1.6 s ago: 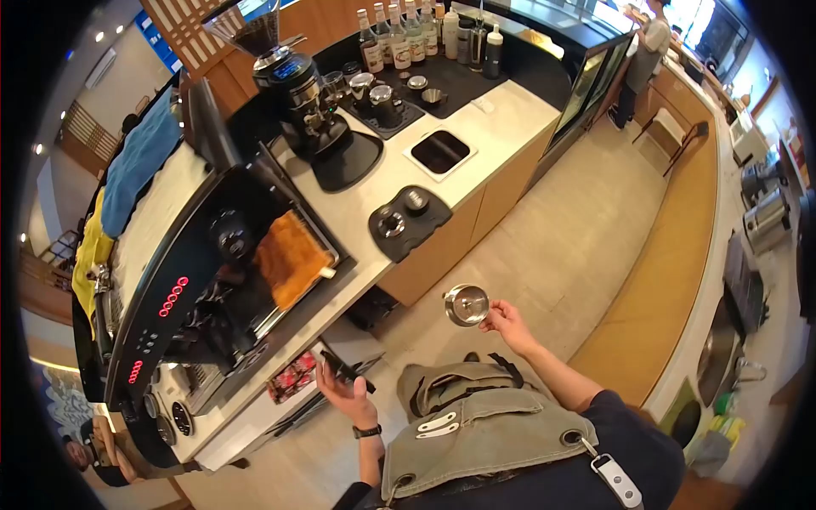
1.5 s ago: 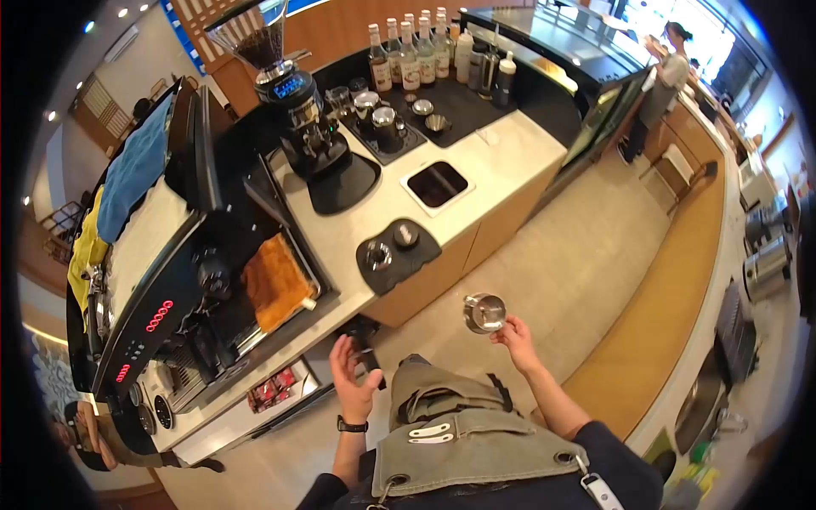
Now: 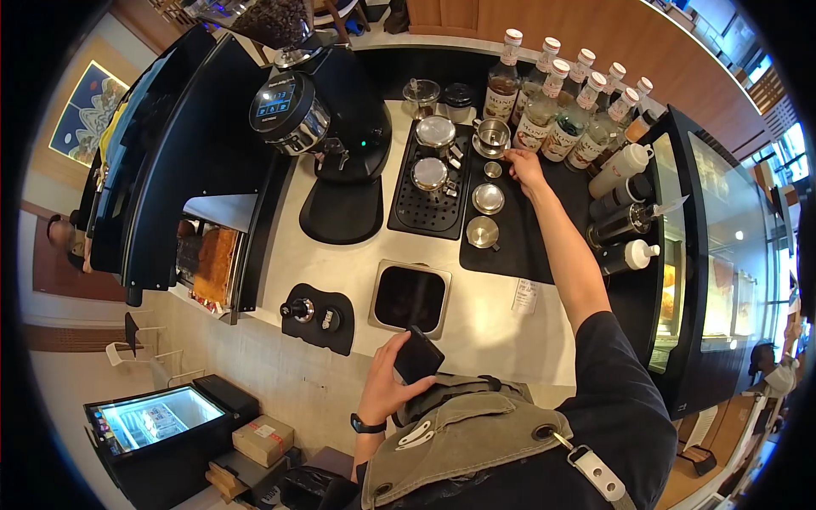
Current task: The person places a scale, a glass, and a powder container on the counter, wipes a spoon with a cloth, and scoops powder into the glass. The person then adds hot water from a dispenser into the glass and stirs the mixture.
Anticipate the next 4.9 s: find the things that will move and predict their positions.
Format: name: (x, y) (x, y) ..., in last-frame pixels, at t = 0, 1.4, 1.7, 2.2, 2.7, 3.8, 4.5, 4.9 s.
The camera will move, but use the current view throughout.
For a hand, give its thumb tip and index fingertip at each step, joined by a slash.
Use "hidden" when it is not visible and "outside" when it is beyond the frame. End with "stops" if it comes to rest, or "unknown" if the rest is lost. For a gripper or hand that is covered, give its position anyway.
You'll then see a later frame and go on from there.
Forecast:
black square scale: (417, 357) (547, 225) (548, 182) (540, 182) (532, 181) (467, 210) hidden hidden
red sachet packets: (206, 305) (206, 305) (206, 305) (206, 305) (206, 305) (220, 290) (229, 336) (411, 421)
left hand: (434, 381)/(408, 334) (537, 297)/(529, 266) (475, 344)/(475, 327) (401, 364)/(394, 346) (408, 367)/(402, 349) (206, 293)/(205, 304) (219, 330)/(208, 320) (418, 446)/(426, 432)
right hand: (505, 152)/(501, 153) (556, 234)/(554, 223) (554, 186)/(558, 185) (526, 198)/(563, 178) (518, 191)/(558, 177) (434, 378)/(445, 367) (359, 418)/(365, 412) (401, 453)/(402, 434)

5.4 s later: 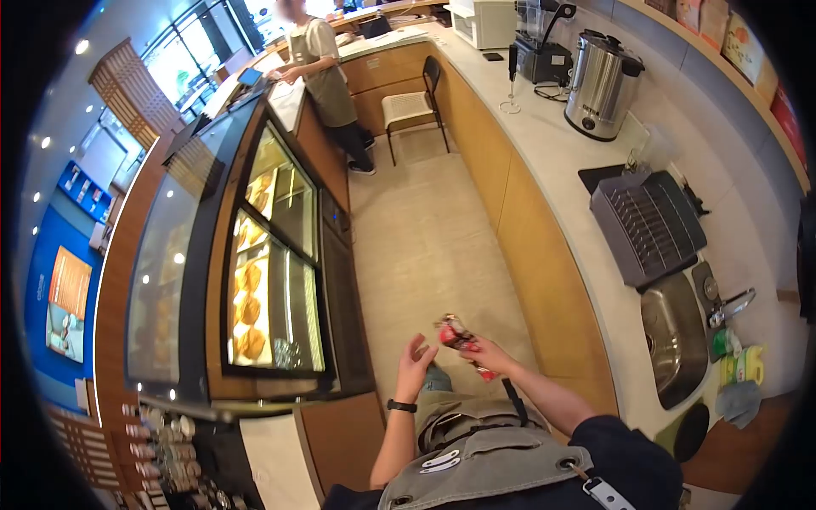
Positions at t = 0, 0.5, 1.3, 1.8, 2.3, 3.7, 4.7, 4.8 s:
red sachet packets: (464, 344) (534, 299) (491, 168) (465, 110) (460, 80) (440, 82) (445, 86) (447, 87)
wooden cabinet door: (482, 159) (482, 159) (482, 159) (475, 131) (471, 129) (468, 142) (466, 152) (456, 160)
left hand: (433, 346)/(422, 335) (424, 158)/(426, 164) (457, 85)/(459, 79) (456, 88)/(464, 79) (458, 85)/(462, 80) (408, 110)/(407, 108) (405, 117)/(405, 120) (397, 106)/(397, 109)
right hand: (463, 357)/(463, 348) (522, 295)/(525, 298) (478, 116)/(482, 118) (460, 101)/(464, 103) (455, 80)/(459, 81) (436, 85)/(441, 85) (440, 88)/(445, 89) (442, 89)/(447, 90)

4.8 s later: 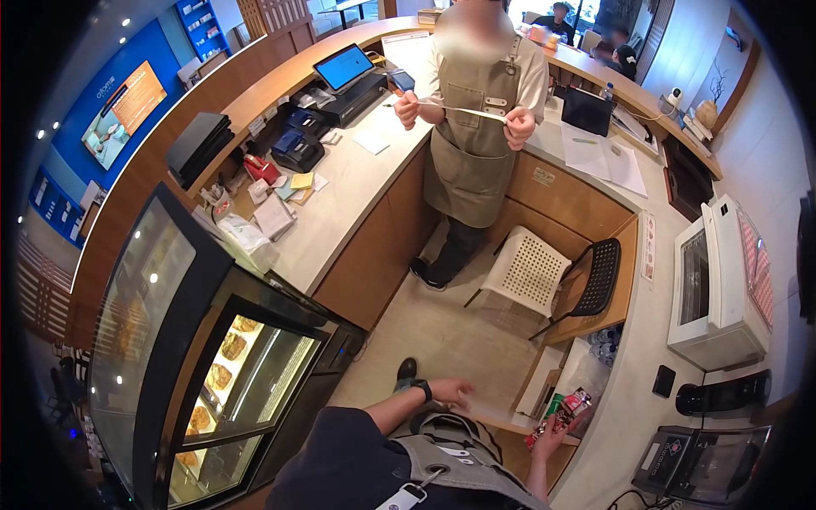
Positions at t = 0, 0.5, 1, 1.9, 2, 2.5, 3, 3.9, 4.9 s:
red sachet packets: (562, 416) (548, 417) (532, 419) (531, 421) (529, 425) (527, 422) (526, 419) (526, 369) (602, 377)
wooden cabinet door: (513, 431) (513, 431) (513, 431) (513, 431) (513, 431) (513, 431) (513, 431) (513, 431) (482, 436)
left hand: (469, 404)/(474, 388) (450, 202)/(456, 202) (442, 177)/(448, 178) (300, 146)/(284, 131) (299, 142)/(285, 129) (275, 125)/(268, 134) (251, 115)/(253, 120) (535, 360)/(542, 341) (459, 402)/(451, 396)
right hand: (552, 417)/(559, 414) (538, 416)/(542, 419) (526, 413)/(526, 417) (526, 413)/(533, 418) (526, 413)/(532, 417) (520, 389)/(525, 394) (521, 412)/(526, 416) (515, 373)/(526, 360) (611, 370)/(609, 370)

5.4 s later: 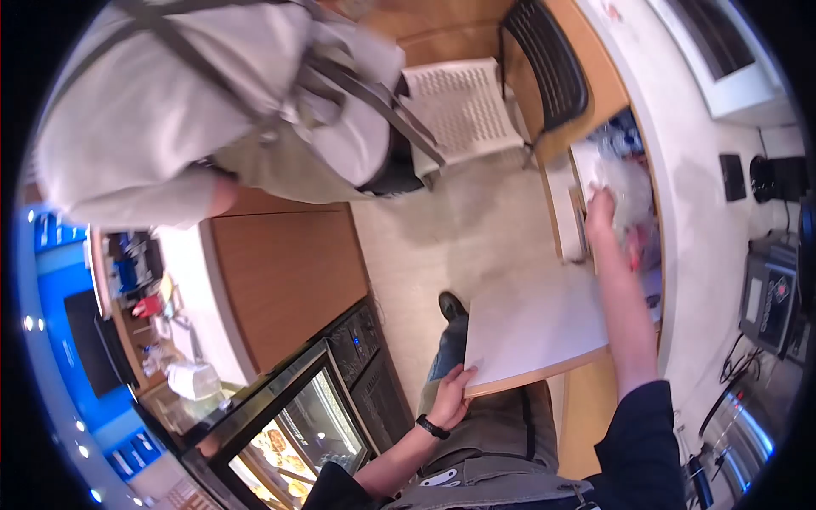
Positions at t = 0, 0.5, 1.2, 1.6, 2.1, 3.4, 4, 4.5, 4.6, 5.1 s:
wooden cabinet door: (542, 325) (586, 315) (575, 211) (604, 229) (595, 316) stops
perforated white chair with black backrest: (459, 108) (459, 108) (459, 108) (459, 108) (459, 108) (489, 204) (483, 209) stops
clear plastic bag with blue label: hidden hidden hidden outside outside outside outside (355, 77) (350, 76) (377, 80)
left hand: (473, 367)/(473, 362) (473, 267)/(478, 266) (608, 149)/(595, 157) (638, 130)/(623, 144) (578, 221)/(575, 225) (435, 423)/(433, 418) (435, 404)/(433, 399) (458, 439)/(456, 437) (466, 447)/(464, 445) (448, 418)/(446, 414)
right hand: (589, 189)/(594, 187) (522, 382)/(516, 361) (654, 273)/(651, 251) (689, 181)/(692, 160) (572, 144)/(566, 117) (564, 280)/(564, 277) (456, 93)/(463, 103) (365, 52)/(382, 55) (363, 52)/(382, 53) (435, 77)/(447, 91)

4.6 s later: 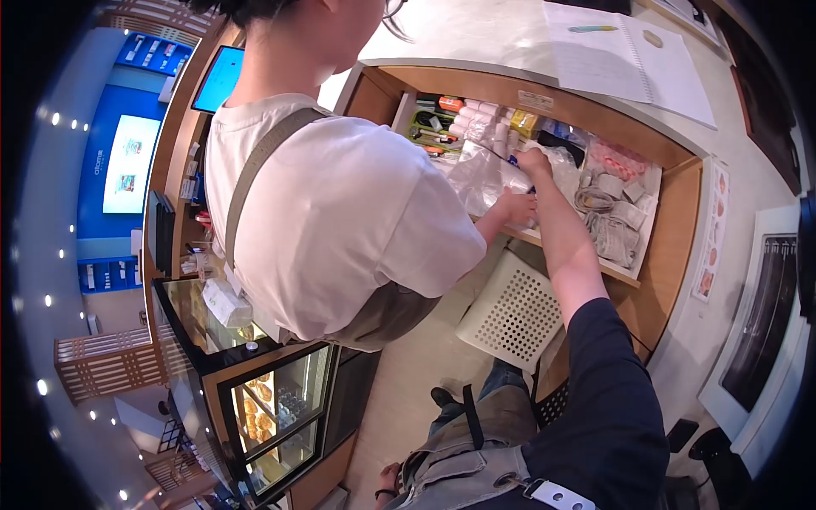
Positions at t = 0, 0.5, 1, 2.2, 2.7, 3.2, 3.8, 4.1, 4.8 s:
clear plastic bag with blue label: (491, 175) (509, 187) (509, 187) (509, 187) (509, 187) (509, 187) (509, 187) (509, 187) hidden
left hand: (400, 462)/(399, 460) (400, 438)/(401, 434) (393, 394)/(395, 389) (407, 475)/(411, 475) (405, 439)/(407, 437) (431, 421)/(431, 415) outside outside outside
right hand: (513, 151)/(528, 156) (549, 240)/(550, 249) (493, 398)/(497, 395) (494, 130)/(492, 125) (538, 250)/(541, 246) (461, 487)/(465, 481) outside outside outside

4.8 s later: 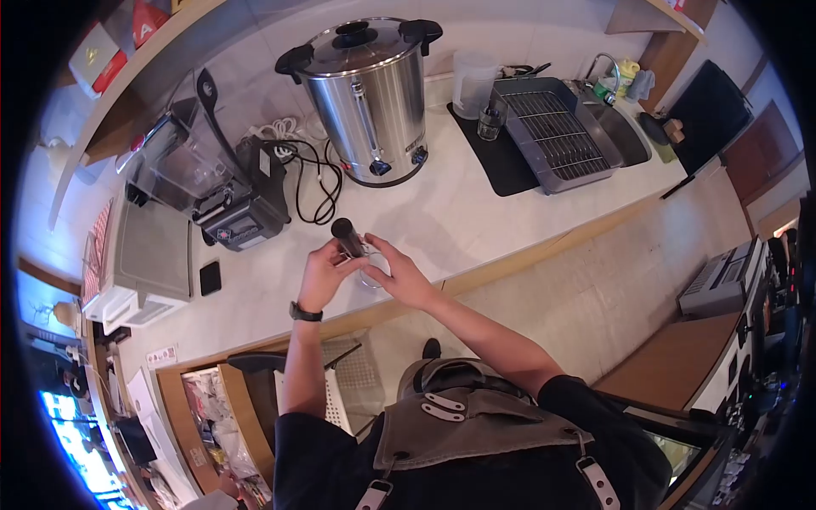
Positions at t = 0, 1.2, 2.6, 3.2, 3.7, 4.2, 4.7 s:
black milk frother on wire stand: (352, 245) (736, 354) (715, 442) (715, 442) (704, 450) (720, 439) (720, 439)
left hand: (365, 262)/(360, 242) (730, 355)/(735, 353) (727, 429)/(723, 440) (726, 430)/(722, 440) (728, 415)/(725, 423) (737, 387)/(731, 389) (731, 375)/(717, 360)
right hand: (372, 266)/(373, 238) (723, 358)/(728, 359) (704, 417)/(702, 421) (707, 418)/(705, 420) (706, 422)/(705, 424) (727, 408)/(727, 413) (725, 361)/(719, 373)

